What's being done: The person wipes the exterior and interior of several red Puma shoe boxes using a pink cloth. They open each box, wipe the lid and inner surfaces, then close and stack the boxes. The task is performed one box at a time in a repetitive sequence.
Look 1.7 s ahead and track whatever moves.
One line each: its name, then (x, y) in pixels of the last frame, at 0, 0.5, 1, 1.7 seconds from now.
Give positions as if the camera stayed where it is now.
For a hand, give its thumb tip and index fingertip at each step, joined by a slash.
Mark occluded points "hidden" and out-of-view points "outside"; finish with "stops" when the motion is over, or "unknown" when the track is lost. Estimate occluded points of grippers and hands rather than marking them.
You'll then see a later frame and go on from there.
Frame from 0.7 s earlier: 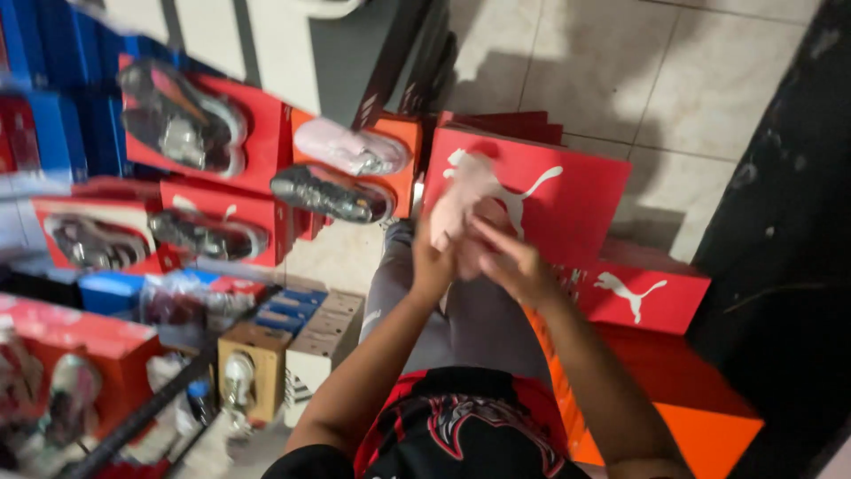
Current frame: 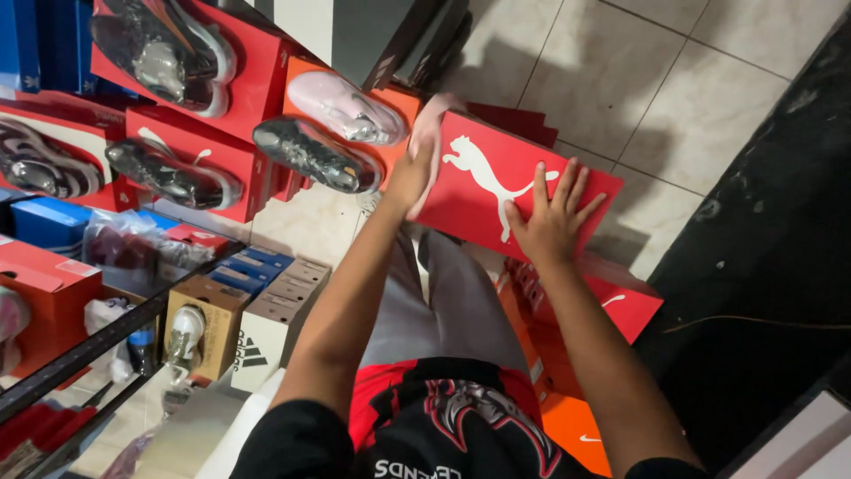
pink cloth: (427, 140) (433, 125) (453, 77) (537, 142)
left hand: (447, 113)/(434, 118) (433, 120)/(462, 79) (467, 127)/(452, 97) (447, 150)/(441, 123)
right hand: (507, 199)/(541, 163) (512, 197)/(547, 162) (516, 195)/(550, 157) (485, 177)/(502, 143)

